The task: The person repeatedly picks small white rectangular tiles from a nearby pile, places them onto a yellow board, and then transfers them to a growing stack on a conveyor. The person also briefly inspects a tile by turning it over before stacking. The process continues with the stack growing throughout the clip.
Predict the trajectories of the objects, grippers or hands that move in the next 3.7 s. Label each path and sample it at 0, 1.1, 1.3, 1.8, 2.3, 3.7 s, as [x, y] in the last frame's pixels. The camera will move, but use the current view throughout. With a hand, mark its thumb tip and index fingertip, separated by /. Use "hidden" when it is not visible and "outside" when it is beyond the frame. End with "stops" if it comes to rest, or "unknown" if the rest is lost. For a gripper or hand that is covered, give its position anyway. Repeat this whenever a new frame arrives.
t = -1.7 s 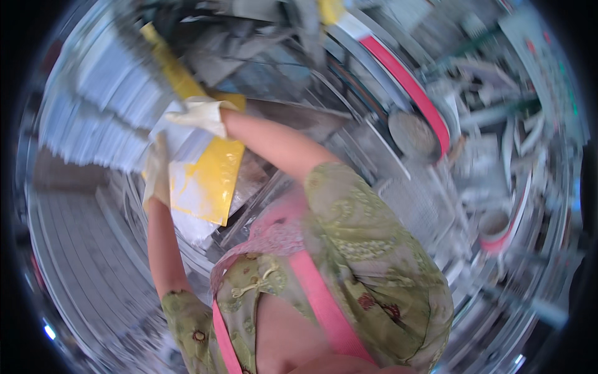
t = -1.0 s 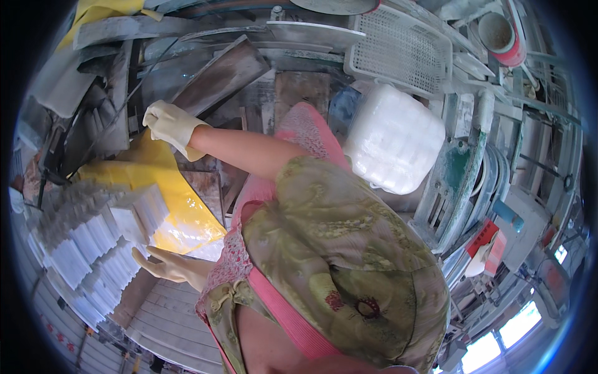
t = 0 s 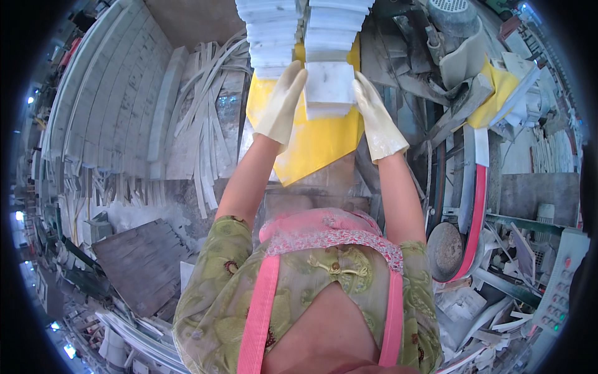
left hand: [302, 73]/[300, 66] [312, 75]/[311, 74] [313, 73]/[318, 76] [312, 77]/[312, 70] [266, 113]/[274, 110] [358, 140]/[352, 127]
right hand: [356, 84]/[357, 74] [344, 82]/[337, 72] [344, 84]/[340, 81] [360, 81]/[352, 79] [450, 160]/[443, 152] [465, 183]/[467, 179]

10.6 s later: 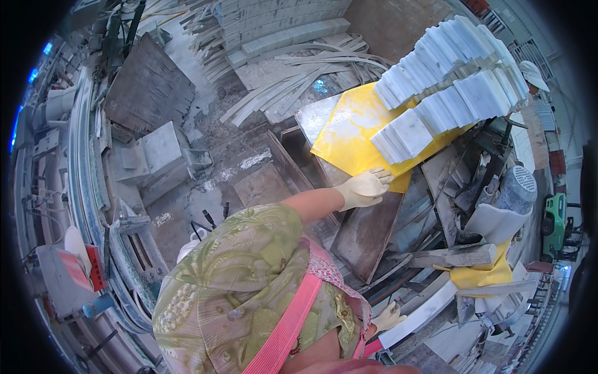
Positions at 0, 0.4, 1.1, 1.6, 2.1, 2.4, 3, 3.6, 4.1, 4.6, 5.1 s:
left hand: [378, 199]/[384, 187] [379, 199]/[384, 186] [379, 199]/[384, 187] [379, 199]/[384, 186] [382, 198]/[386, 189] [385, 196]/[389, 189] [387, 199]/[390, 189] [384, 202]/[388, 192] [383, 199]/[388, 191] [373, 199]/[383, 190] [369, 185]/[381, 173]
right hand: [394, 304]/[398, 305] [394, 303]/[398, 305] [393, 303]/[397, 305] [393, 303]/[397, 305] [395, 306]/[398, 308] [402, 315]/[403, 315] [394, 330]/[395, 332] [390, 337]/[392, 337] [386, 337]/[388, 338] [383, 326]/[388, 330] [342, 348]/[365, 359]

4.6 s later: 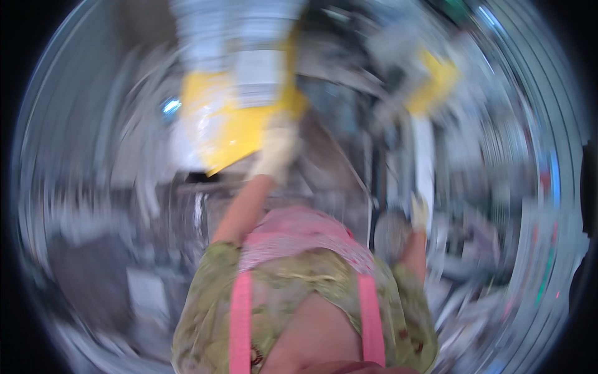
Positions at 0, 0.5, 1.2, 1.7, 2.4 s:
white marble tile: [424, 208] [424, 208] [437, 203] [430, 203] [427, 178]
left hand: [292, 139]/[290, 124] [277, 134]/[273, 117] [273, 134]/[270, 118] [278, 139]/[274, 122] [291, 137]/[286, 120]
right hand: [410, 197]/[416, 194] [407, 242]/[429, 229] [409, 210]/[424, 198] [404, 215]/[422, 198] [419, 171]/[419, 169]

